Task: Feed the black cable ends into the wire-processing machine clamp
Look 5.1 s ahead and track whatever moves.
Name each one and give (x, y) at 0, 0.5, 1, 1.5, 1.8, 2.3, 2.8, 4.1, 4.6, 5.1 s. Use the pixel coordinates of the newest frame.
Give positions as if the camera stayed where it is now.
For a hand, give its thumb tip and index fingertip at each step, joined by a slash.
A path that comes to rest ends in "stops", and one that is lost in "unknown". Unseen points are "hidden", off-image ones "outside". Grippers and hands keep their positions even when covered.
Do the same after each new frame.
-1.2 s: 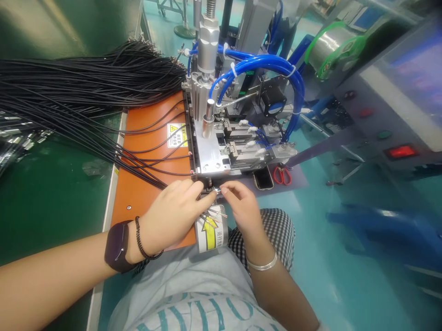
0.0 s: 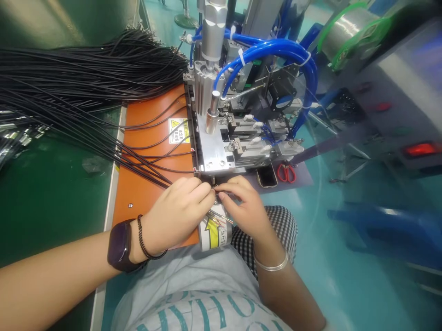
bunch of black cables: (131, 158) (128, 160) (125, 165) (125, 161) (121, 160) (119, 163) (119, 163) (126, 161) stops
left hand: (209, 206)/(214, 196) (204, 199)/(211, 195) (192, 209)/(196, 208) (191, 206)/(198, 203) (201, 203)/(205, 195) (198, 200)/(205, 198) (198, 204)/(201, 207) (201, 198)/(214, 192) (201, 200)/(217, 191) (200, 200)/(218, 191)
right hand: (224, 193)/(215, 187) (225, 184)/(221, 187) (228, 188)/(227, 186) (224, 218)/(214, 217) (224, 203)/(218, 203) (223, 206)/(217, 198) (223, 198)/(216, 199) (224, 189)/(223, 189) (225, 186)/(226, 189) (225, 185)/(224, 190)

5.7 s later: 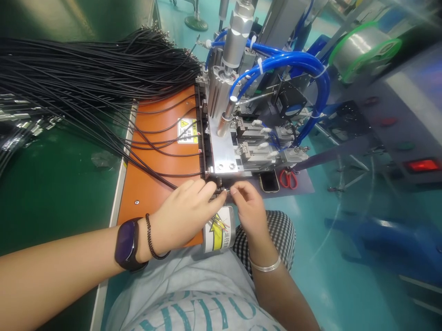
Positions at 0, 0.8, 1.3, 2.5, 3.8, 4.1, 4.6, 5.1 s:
bunch of black cables: (136, 160) (140, 159) (142, 160) (147, 160) (139, 155) (140, 160) (140, 165) (140, 165)
left hand: (206, 202)/(223, 194) (204, 204)/(225, 193) (203, 202)/(226, 192) (211, 201)/(221, 193) (192, 196)/(204, 186) (213, 207)/(226, 194) (213, 203)/(216, 199) (210, 215)/(215, 209)
right hand: (232, 188)/(232, 191) (234, 194)/(232, 196) (234, 190)/(231, 193) (231, 189)/(224, 183) (225, 217)/(215, 217) (231, 203)/(228, 199) (216, 210)/(215, 214) (231, 204)/(223, 205)

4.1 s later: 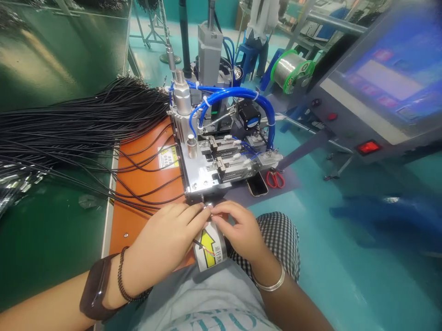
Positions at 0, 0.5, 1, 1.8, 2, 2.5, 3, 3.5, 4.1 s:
bunch of black cables: (122, 197) (121, 202) (121, 201) (122, 202) (122, 198) (126, 195) (127, 197) (130, 199) (126, 200)
left hand: (197, 225)/(209, 210) (195, 221)/(199, 216) (194, 234)/(199, 227) (188, 232)/(208, 211) (185, 216)/(205, 206) (197, 217)/(210, 208) (196, 218)/(209, 207) (194, 221)/(212, 205) (192, 219)/(203, 210)
right hand: (215, 218)/(210, 214) (200, 227)/(200, 231) (212, 218)/(204, 221) (214, 210)/(214, 216) (213, 207)/(216, 212) (217, 207)/(217, 211) (215, 206)/(215, 207) (215, 202)/(215, 206) (216, 202)/(212, 205)

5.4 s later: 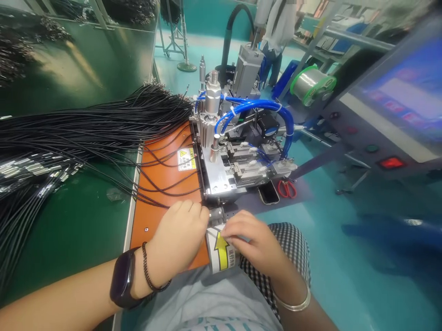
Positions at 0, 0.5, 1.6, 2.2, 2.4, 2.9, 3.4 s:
left hand: (198, 220)/(200, 223) (217, 224)/(221, 220) (214, 223)/(211, 227) (205, 218)/(221, 211) (208, 219)/(223, 213) (208, 222)/(220, 213) (209, 225)/(226, 211)
right hand: (228, 236)/(220, 239) (232, 221)/(228, 220) (227, 220)/(223, 227) (231, 210)/(229, 216) (231, 211)/(228, 215) (228, 209)/(229, 210) (229, 205)/(230, 209)

